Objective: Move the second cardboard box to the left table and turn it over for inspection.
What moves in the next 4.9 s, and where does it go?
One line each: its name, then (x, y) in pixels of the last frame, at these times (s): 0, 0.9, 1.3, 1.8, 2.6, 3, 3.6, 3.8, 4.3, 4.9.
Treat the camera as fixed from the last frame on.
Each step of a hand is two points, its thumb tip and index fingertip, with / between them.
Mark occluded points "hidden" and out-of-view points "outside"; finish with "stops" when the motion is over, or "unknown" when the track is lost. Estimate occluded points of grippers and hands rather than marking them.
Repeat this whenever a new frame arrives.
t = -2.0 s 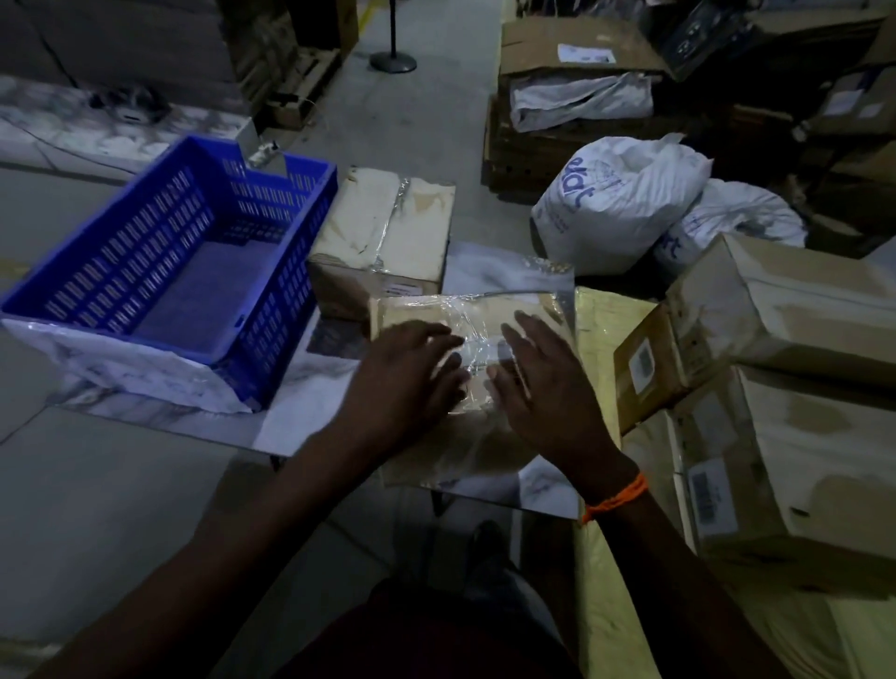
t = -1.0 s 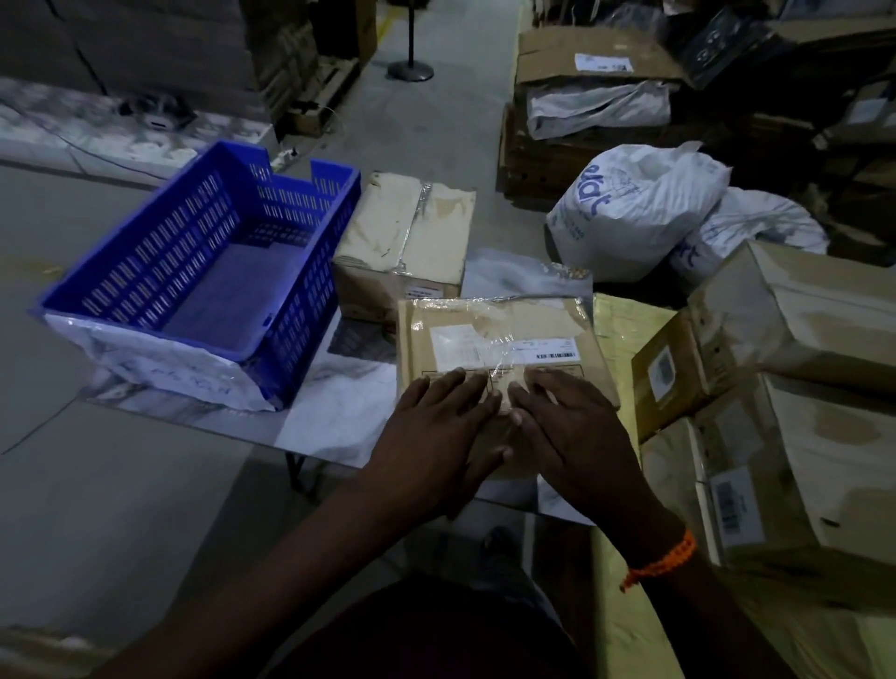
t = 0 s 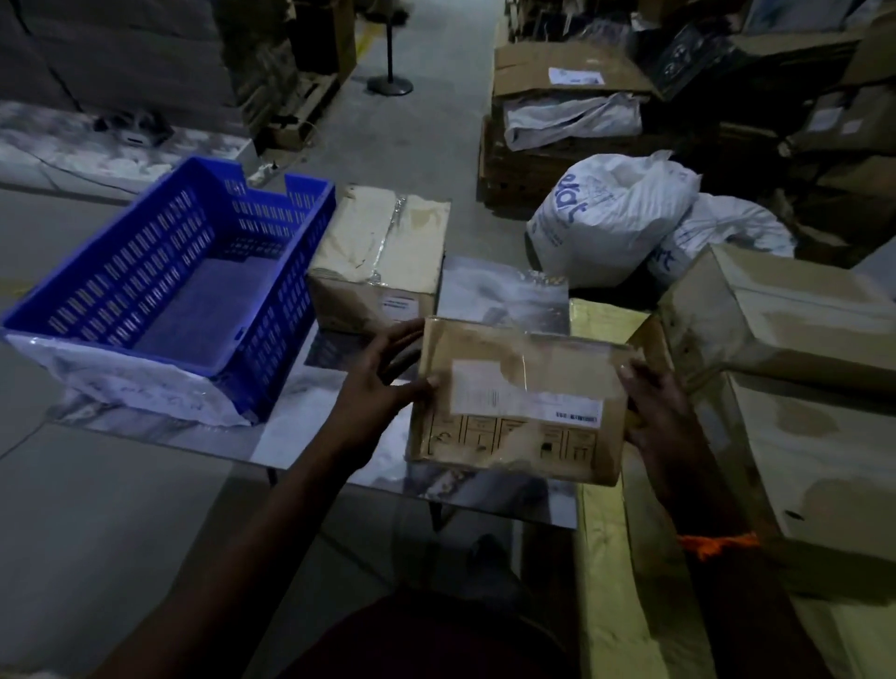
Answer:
brown cardboard box with clear tape: (521, 402) (485, 443) (523, 413) (530, 355) (523, 354) (527, 347) (529, 353) (526, 353) (515, 383) (520, 332)
left hand: (440, 379)/(426, 329) (467, 367)/(463, 367) (495, 318)/(478, 316) (468, 350)/(448, 329) (519, 323)/(511, 299) (505, 364)/(511, 338) (446, 376)/(440, 329) (449, 407)/(446, 370) (477, 350)/(457, 306) (488, 384)/(481, 346)
right hand: (622, 377)/(620, 363) (556, 392)/(560, 385) (607, 358)/(618, 345) (622, 383)/(629, 374) (551, 318)/(560, 298) (552, 372)/(556, 346) (583, 425)/(636, 387) (558, 444)/(586, 404) (568, 361)/(606, 339) (539, 396)/(555, 342)

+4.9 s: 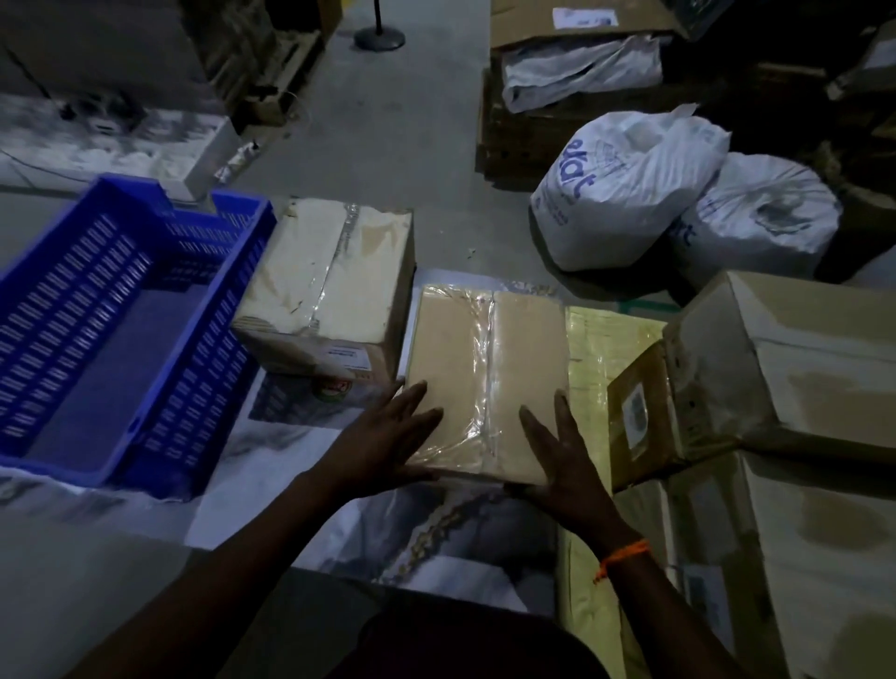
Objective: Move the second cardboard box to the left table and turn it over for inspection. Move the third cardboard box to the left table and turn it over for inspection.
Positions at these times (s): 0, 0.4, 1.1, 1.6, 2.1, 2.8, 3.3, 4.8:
brown cardboard box with clear tape: (487, 385) (476, 304) (468, 296) (469, 315) stops
PICO cardboard box with torn pale top: (801, 567) (801, 567) (801, 567) (801, 567) (853, 592) (880, 651) outside (344, 516)
left hand: (437, 472)/(435, 412) (414, 373)/(407, 328) (382, 366)/(386, 346) (465, 459)/(462, 421) (649, 610)/(660, 561) (866, 661)/(822, 618) outside (231, 572)/(222, 550)
right hand: (501, 481)/(526, 404) (490, 384)/(510, 326) (487, 372)/(498, 339) (553, 465)/(561, 422) outside/(788, 629) outside outside (391, 504)/(409, 458)

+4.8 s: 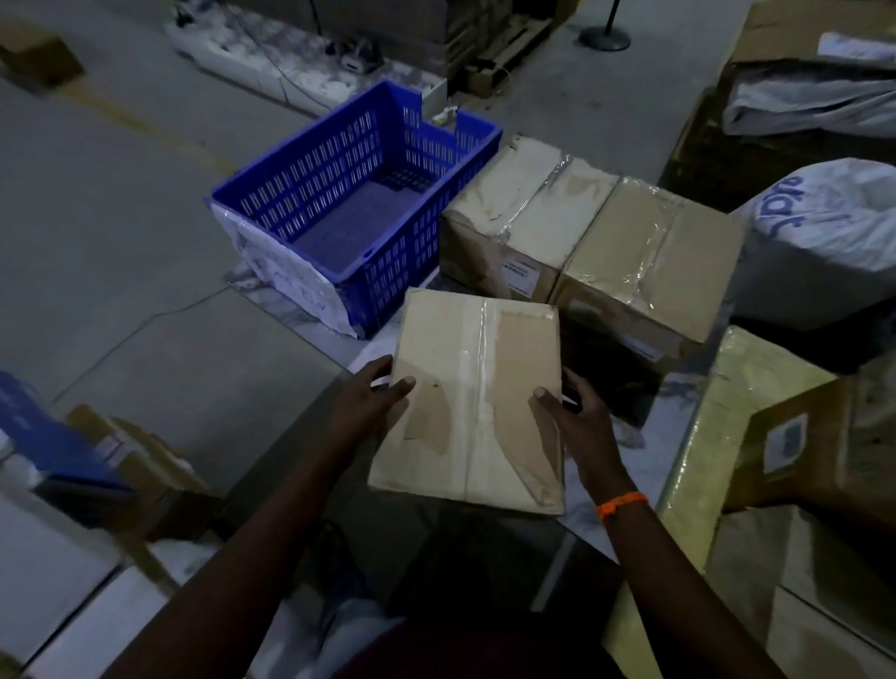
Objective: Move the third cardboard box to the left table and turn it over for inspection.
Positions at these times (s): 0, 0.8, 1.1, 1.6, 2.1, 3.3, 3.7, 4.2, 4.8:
PICO cardboard box with torn pale top: (473, 402) (516, 346) (526, 381) (530, 381) (509, 360) (483, 429) (485, 429) (492, 424) (548, 379)
left hand: (415, 374)/(405, 362) (383, 342)/(410, 334) (407, 392)/(431, 384) (422, 325)/(431, 332) (417, 349)/(420, 320) (383, 463)/(404, 459) (393, 396)/(391, 385) (417, 400)/(404, 354) (426, 394)/(447, 399)
right hand: (537, 391)/(559, 367) (655, 376)/(632, 357) (643, 431)/(633, 410) (686, 379)/(656, 363) (626, 344)/(614, 319) (608, 438)/(574, 443) (582, 366)/(558, 371) (560, 397)/(562, 344) (705, 430)/(669, 401)

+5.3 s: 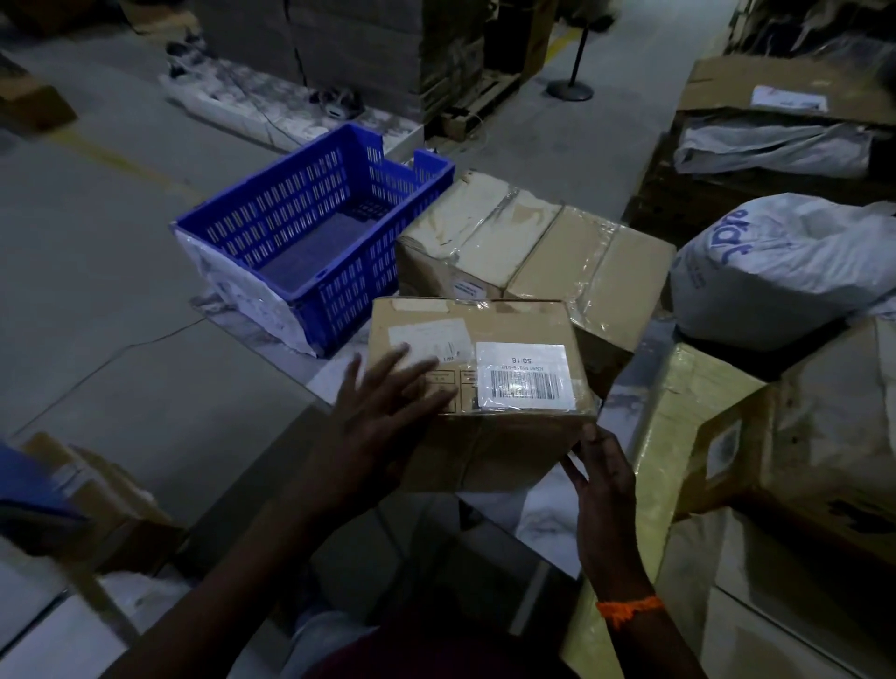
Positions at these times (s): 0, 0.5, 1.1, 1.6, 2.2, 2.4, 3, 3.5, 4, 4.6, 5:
PICO cardboard box with torn pale top: (480, 389) (401, 381) (429, 380) (481, 408) (476, 409) (469, 397) (448, 452) (458, 458) (461, 453) (507, 399) (505, 400)
left hand: (422, 433)/(448, 385) (289, 382)/(306, 343) (294, 352)/(330, 345) (374, 387)/(391, 394) (373, 351)/(380, 347) (356, 347)/(368, 344) (345, 435)/(358, 399) (365, 439)/(365, 414) (369, 370)/(370, 374) (403, 394)/(394, 374) (482, 400)/(489, 355)
right hand: (583, 433)/(569, 419) (488, 416)/(503, 411) (529, 399)/(525, 397) (577, 416)/(576, 409) (575, 388)/(570, 384) (576, 379)/(569, 372) (549, 438)/(549, 417) (550, 457)/(557, 431) (573, 386)/(562, 392) (621, 430)/(629, 427) (538, 404)/(545, 372)

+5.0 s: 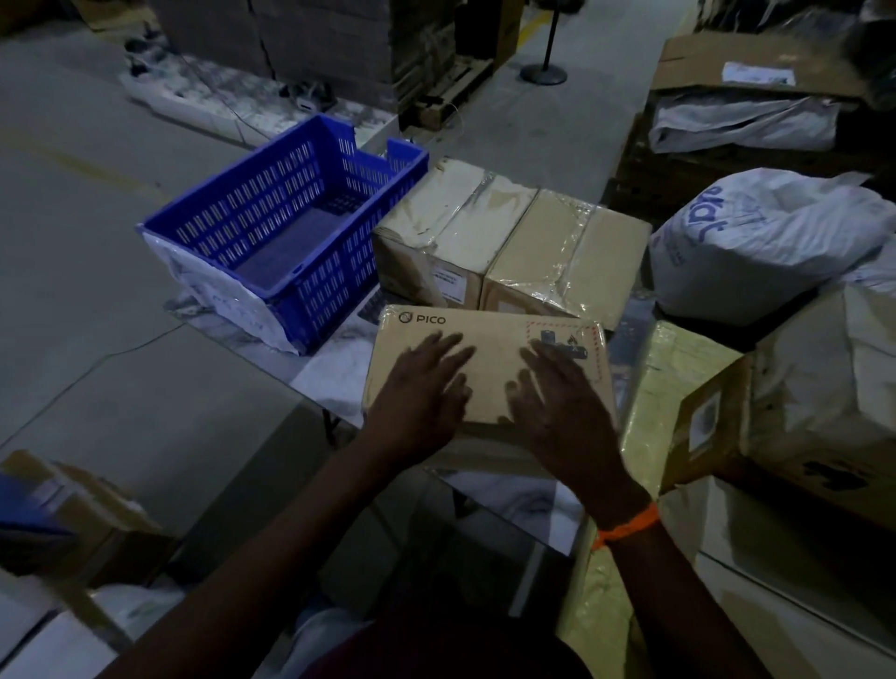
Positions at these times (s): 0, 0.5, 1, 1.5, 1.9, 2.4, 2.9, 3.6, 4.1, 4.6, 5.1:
PICO cardboard box with torn pale top: (487, 385) (490, 382) (486, 380) (491, 385) (465, 383) (436, 410) (445, 417) (447, 415) (448, 417) (450, 417) (448, 404)
left hand: (464, 385)/(469, 341) (478, 383)/(478, 345) (455, 449)/(442, 388) (440, 386)/(425, 346) (362, 337)/(361, 332) (326, 413)/(327, 412) (389, 431)/(380, 389) (443, 419)/(436, 385) (432, 509)/(425, 460) (390, 395)/(374, 379) (352, 350)/(337, 344)
right hand: (520, 386)/(525, 354) (493, 381)/(495, 353) (531, 440)/(543, 393) (564, 387)/(583, 360) (571, 362)/(570, 353) (543, 417)/(541, 405) (508, 426)/(527, 391) (462, 414)/(466, 386) (482, 486)/(483, 450) (526, 401)/(553, 370) (545, 363)/(550, 344)

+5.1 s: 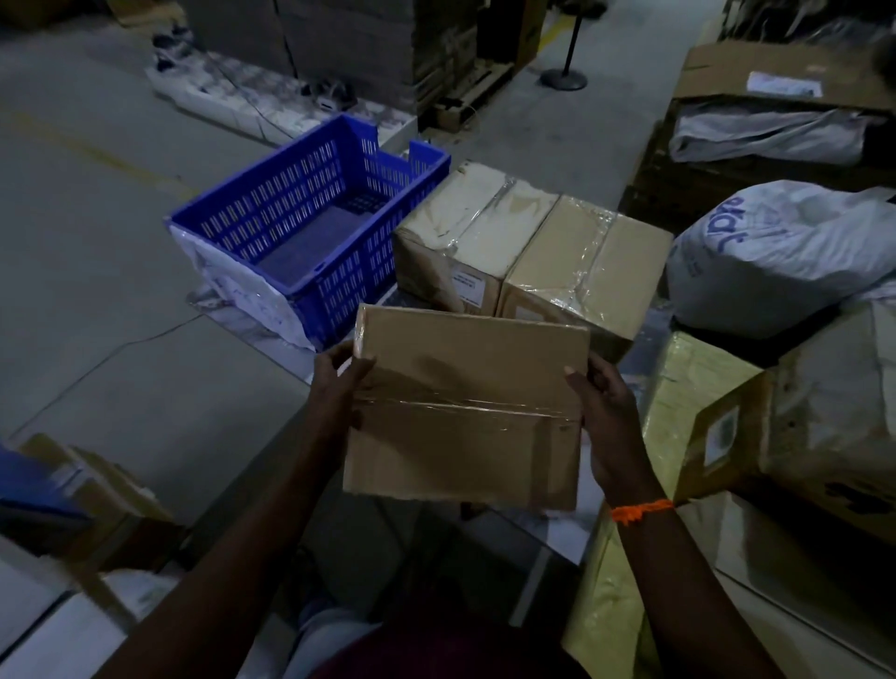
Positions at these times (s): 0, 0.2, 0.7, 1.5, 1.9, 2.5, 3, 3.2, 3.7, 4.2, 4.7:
PICO cardboard box with torn pale top: (466, 407) (479, 371) (483, 382) (483, 385) (483, 378) (482, 384) (443, 386) (446, 403) (454, 417) stops
left hand: (374, 349)/(357, 342) (359, 366)/(383, 364) (386, 374)/(362, 348) (472, 389)/(464, 348) (461, 438)/(452, 387) (412, 351)/(402, 334) (313, 350)/(333, 346) (331, 394)/(332, 387) (354, 448)/(346, 425) (442, 397)/(427, 355) (448, 412)/(432, 367)
right hand: (565, 371)/(571, 352) (599, 381)/(597, 378) (568, 407)/(594, 381) (492, 388)/(503, 364) (512, 429)/(521, 391) (568, 375)/(574, 362) (534, 420)/(551, 374) (579, 429)/(561, 413) (610, 432)/(565, 440) (465, 391)/(481, 355) (469, 398)/(479, 360)

